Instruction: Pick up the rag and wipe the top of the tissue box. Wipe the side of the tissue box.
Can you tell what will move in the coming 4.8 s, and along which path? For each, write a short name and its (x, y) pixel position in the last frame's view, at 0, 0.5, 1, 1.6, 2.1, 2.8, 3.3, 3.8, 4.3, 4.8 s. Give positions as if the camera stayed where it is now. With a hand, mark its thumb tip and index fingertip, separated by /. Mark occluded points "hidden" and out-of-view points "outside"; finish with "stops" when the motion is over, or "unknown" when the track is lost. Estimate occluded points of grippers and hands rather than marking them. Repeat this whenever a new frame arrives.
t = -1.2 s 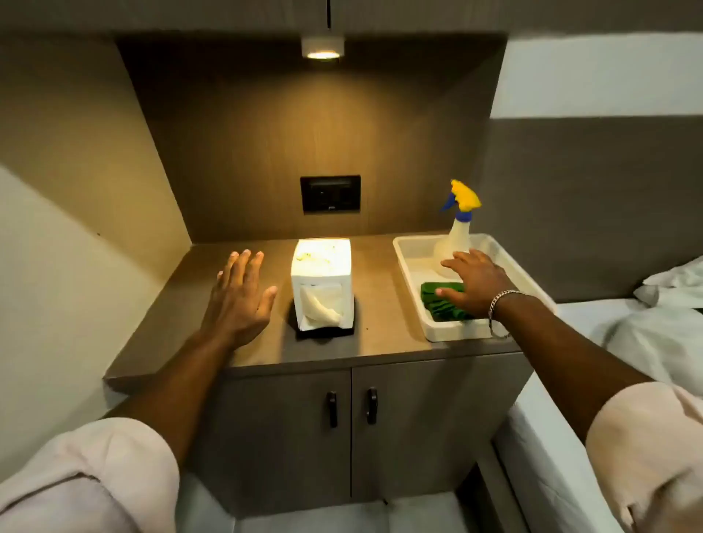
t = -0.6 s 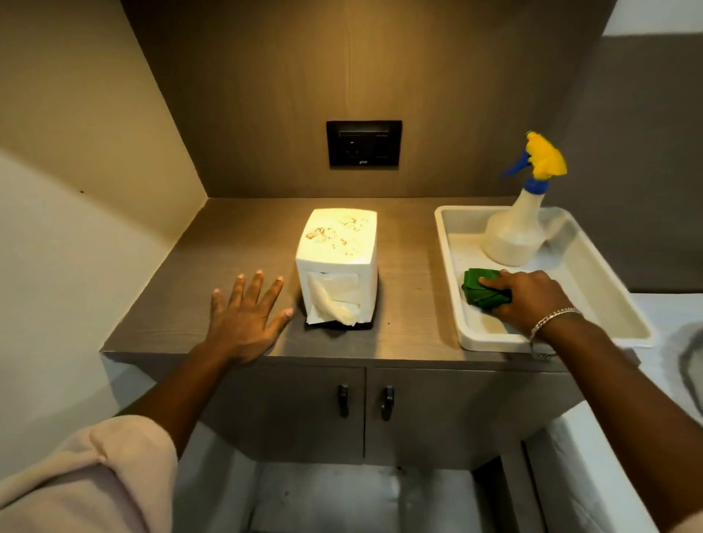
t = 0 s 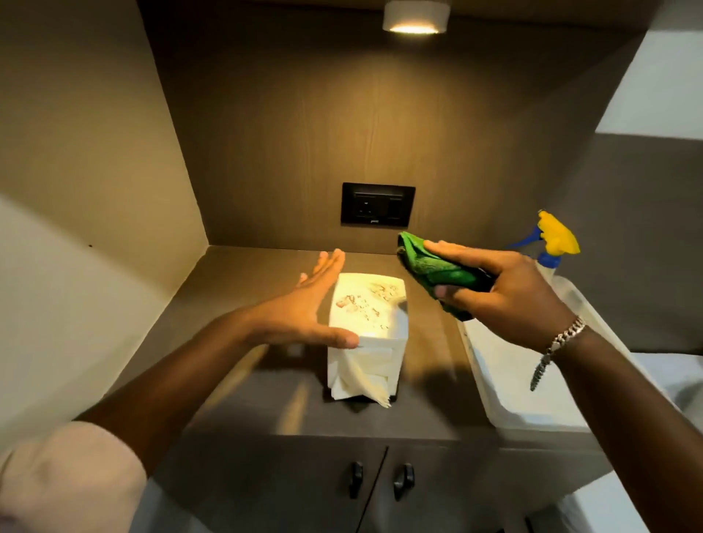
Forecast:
green rag: (439, 274) (352, 288) (352, 299) (365, 316) (462, 336) (414, 357) (408, 341) (369, 395) (428, 443) (443, 428)
white tissue box: (367, 335) (360, 343) (361, 339) (367, 333) (368, 342) (362, 339) (352, 339) (362, 341) (358, 341) (356, 332)
left hand: (361, 342)/(346, 249) (348, 344)/(362, 263) (348, 346)/(362, 267) (346, 350)/(362, 265) (373, 351)/(404, 278) (393, 295)/(401, 266) (390, 291)/(399, 265) (389, 297)/(396, 270) (368, 359)/(399, 291) (420, 298)/(348, 286)
right hand: (440, 295)/(428, 242) (338, 306)/(340, 271) (361, 332)/(340, 298) (382, 342)/(352, 317) (454, 341)/(457, 303) (397, 361)/(419, 331) (386, 342)/(406, 317) (360, 424)/(363, 388) (426, 455)/(422, 423) (416, 421)/(435, 390)

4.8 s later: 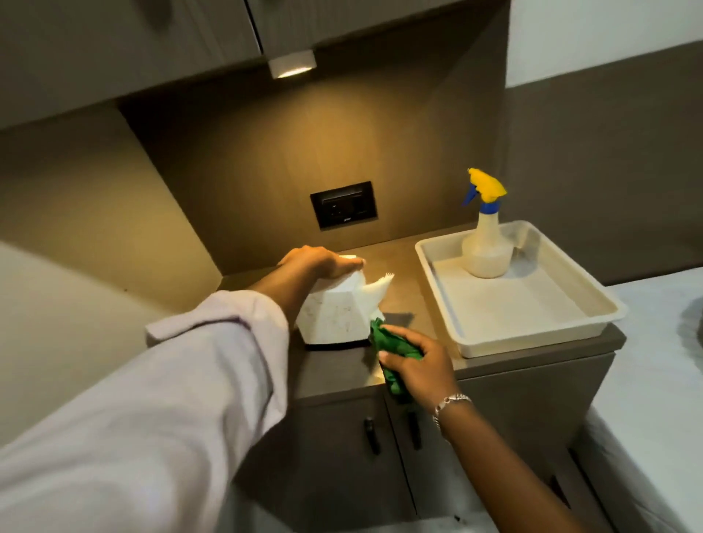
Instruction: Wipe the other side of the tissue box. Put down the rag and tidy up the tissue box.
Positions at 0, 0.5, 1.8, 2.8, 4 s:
green rag: (392, 354) (378, 316) (310, 314) (453, 286) (476, 297)
left hand: (370, 265)/(322, 273) (352, 262)/(326, 250) (361, 271)/(383, 248) (354, 264)/(336, 239) (307, 291)/(320, 287)
right hand: (377, 356)/(381, 327) (363, 321)/(379, 297) (340, 323)/(361, 304) (464, 295)/(453, 277) (367, 282)/(364, 308)

